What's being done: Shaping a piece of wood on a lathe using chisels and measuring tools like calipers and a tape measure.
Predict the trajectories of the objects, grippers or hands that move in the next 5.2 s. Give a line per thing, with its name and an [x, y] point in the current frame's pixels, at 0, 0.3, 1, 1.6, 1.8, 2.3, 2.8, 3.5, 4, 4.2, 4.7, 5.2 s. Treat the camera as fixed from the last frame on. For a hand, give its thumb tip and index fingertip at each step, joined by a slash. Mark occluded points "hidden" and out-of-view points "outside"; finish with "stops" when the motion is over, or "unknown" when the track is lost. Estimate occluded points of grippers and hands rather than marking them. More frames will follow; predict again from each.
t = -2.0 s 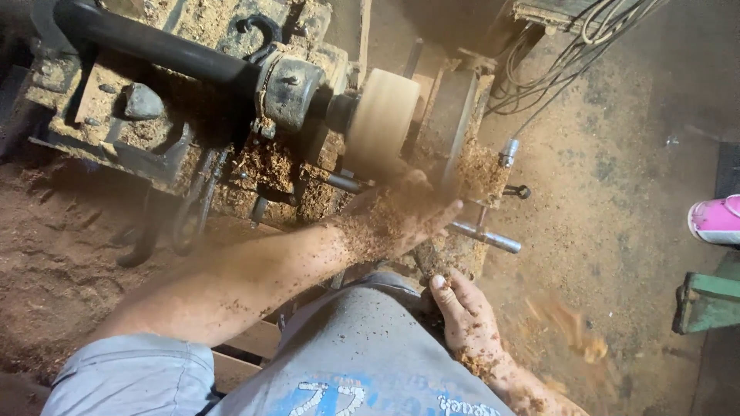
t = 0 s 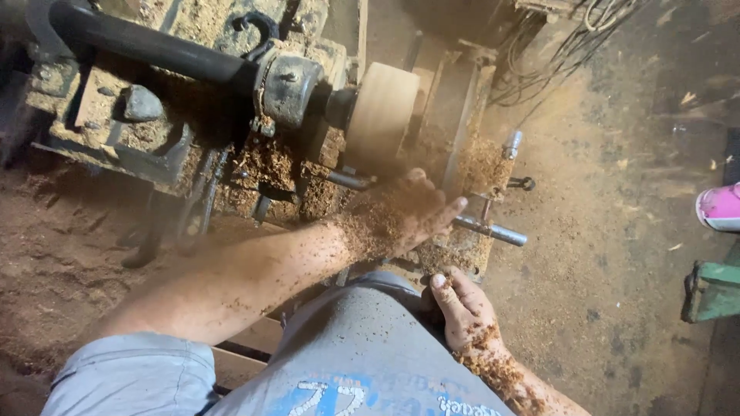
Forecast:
curved metal turning chisel: [425, 257] [423, 255] [446, 269] [506, 204] [487, 200] [481, 210] [496, 202] stops
left hand: [377, 166]/[445, 232] [410, 142]/[390, 165] [451, 208]/[484, 237] [394, 298]/[410, 281] [370, 321]/[378, 303] [309, 362]/[314, 347] [289, 326]/[296, 326] [311, 363]/[319, 343] [412, 303]/[413, 284] [538, 273]/[560, 257] [549, 237]/[554, 218] [561, 233]/[561, 219]
right hand: [436, 274]/[435, 304] [437, 272]/[435, 302] [459, 280]/[458, 295] [496, 242]/[499, 245] [483, 233]/[488, 234] [476, 245]/[483, 248] [462, 376]/[465, 383] [504, 284]/[499, 298] [502, 250]/[503, 251] [499, 254]/[495, 250] [505, 260]/[503, 263] [520, 259]/[517, 260]

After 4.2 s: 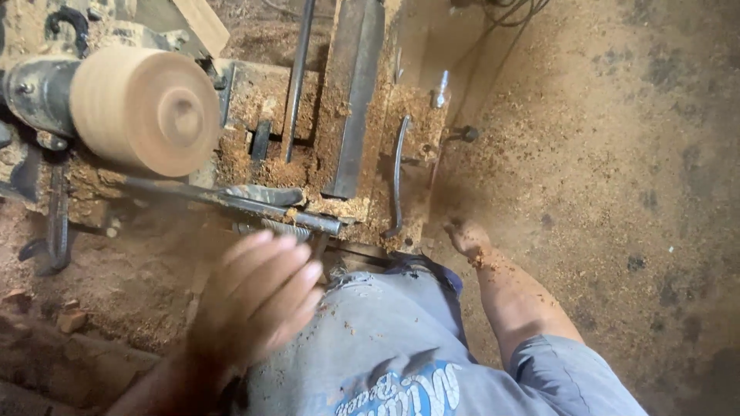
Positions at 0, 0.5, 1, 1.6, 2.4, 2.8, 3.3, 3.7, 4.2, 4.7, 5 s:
metal outside calipers: [464, 134] [464, 134] [464, 134] [464, 134] [464, 134] [464, 134] [464, 134] [464, 134] [464, 134] [468, 133] [487, 150]
left hand: [313, 284]/[302, 272] [355, 232]/[350, 210] [353, 230]/[347, 213] [352, 227]/[350, 207] [345, 218]/[352, 201] [332, 219]/[343, 214] [324, 217]/[335, 226] [257, 232]/[274, 251] [313, 219]/[333, 237] [342, 196]/[353, 203] [303, 218]/[313, 222]
right hand: [441, 222]/[445, 216] [453, 228]/[458, 229] [454, 228]/[459, 228] [464, 162]/[470, 165] [469, 184]/[474, 188] [472, 182]/[473, 186] [453, 215]/[455, 210] [454, 223]/[457, 220] [452, 163]/[471, 155] [467, 128]/[475, 125] [539, 160]/[536, 160]

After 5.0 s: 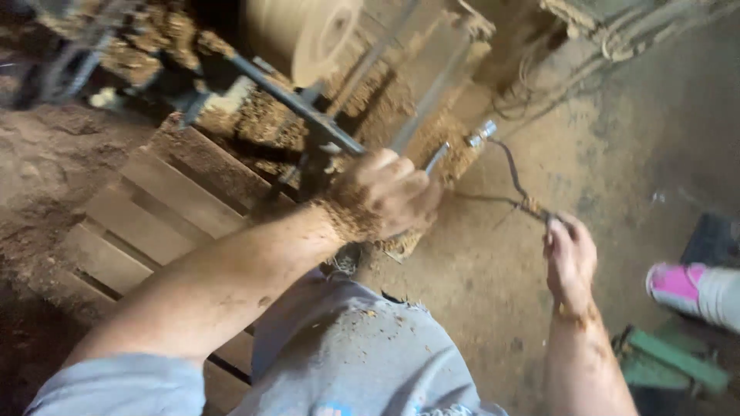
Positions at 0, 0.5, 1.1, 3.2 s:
left hand: [424, 177]/[424, 185] [432, 234]/[416, 200] [432, 189]/[426, 202] [464, 243]/[450, 228]
right hand: [560, 222]/[554, 222] [459, 195]/[465, 195] [401, 329]/[398, 329] [518, 305]/[515, 302]

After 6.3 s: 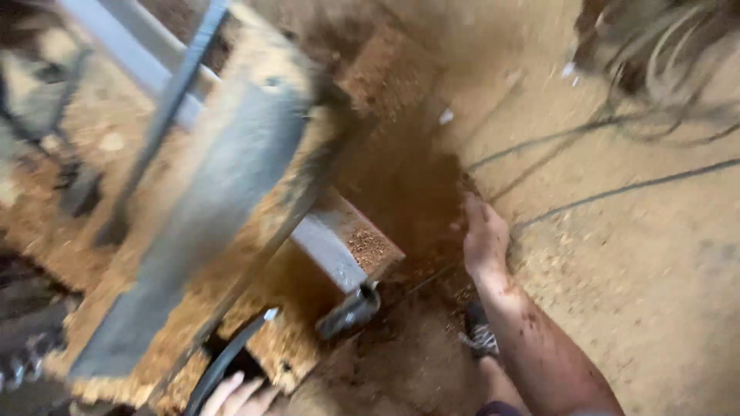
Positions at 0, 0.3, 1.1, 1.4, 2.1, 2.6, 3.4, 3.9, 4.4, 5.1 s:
metal outside calipers: [468, 185] outside outside outside outside outside hidden outside outside outside
left hand: [268, 414]/[285, 387] outside outside outside unknown
right hand: [468, 199]/[456, 209] outside outside outside outside outside unknown

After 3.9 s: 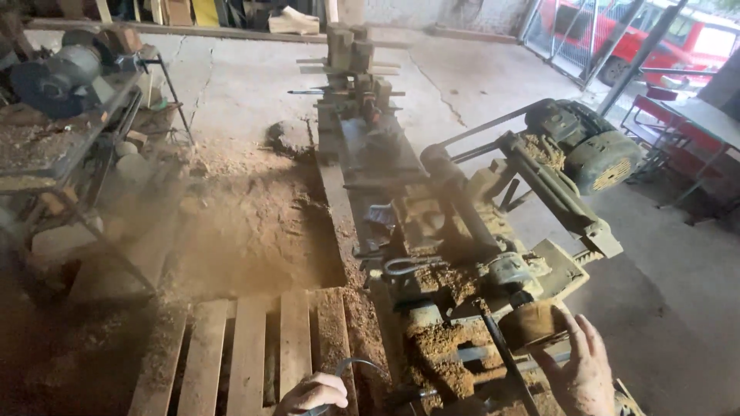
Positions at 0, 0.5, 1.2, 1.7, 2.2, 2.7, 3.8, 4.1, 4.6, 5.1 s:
metal outside calipers: [338, 384] [344, 335] [337, 276] [441, 266] [515, 391] [438, 404] [414, 359] [405, 358] [412, 357] [396, 363]
left hand: [317, 377]/[355, 362] [344, 320]/[364, 340] [355, 277]/[366, 290] [445, 274]/[456, 300] [502, 363]/[511, 357] [440, 321]/[453, 311] [383, 274]/[411, 294] [379, 269]/[407, 284] [385, 269]/[407, 290] [386, 268]/[408, 281]
right hand: [534, 347]/[564, 312] [540, 345]/[571, 306] [558, 327]/[574, 315] [561, 349]/[558, 357] [553, 382]/[537, 373] outside [441, 410]/[434, 398] [440, 411]/[436, 396] [446, 400]/[439, 386] [446, 415]/[435, 403]

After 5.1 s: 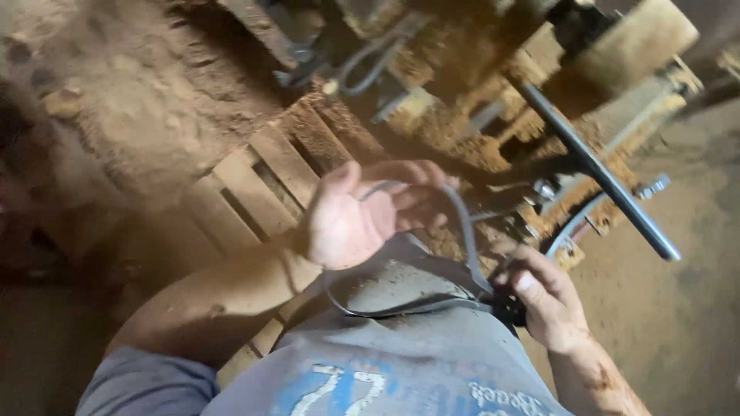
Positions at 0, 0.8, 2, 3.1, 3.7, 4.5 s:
metal outside calipers: [439, 275] [439, 274] [463, 238] [713, 205] [708, 183] outside
left hand: [355, 165]/[414, 181] [355, 162]/[414, 174] [426, 63]/[501, 86] [583, 131]/[597, 135] [587, 114]/[585, 124] [582, 118]/[584, 91]
right hand: [516, 270]/[491, 251] [512, 267]/[490, 244] [514, 252]/[486, 246] outside/[723, 200] outside/[712, 182] outside

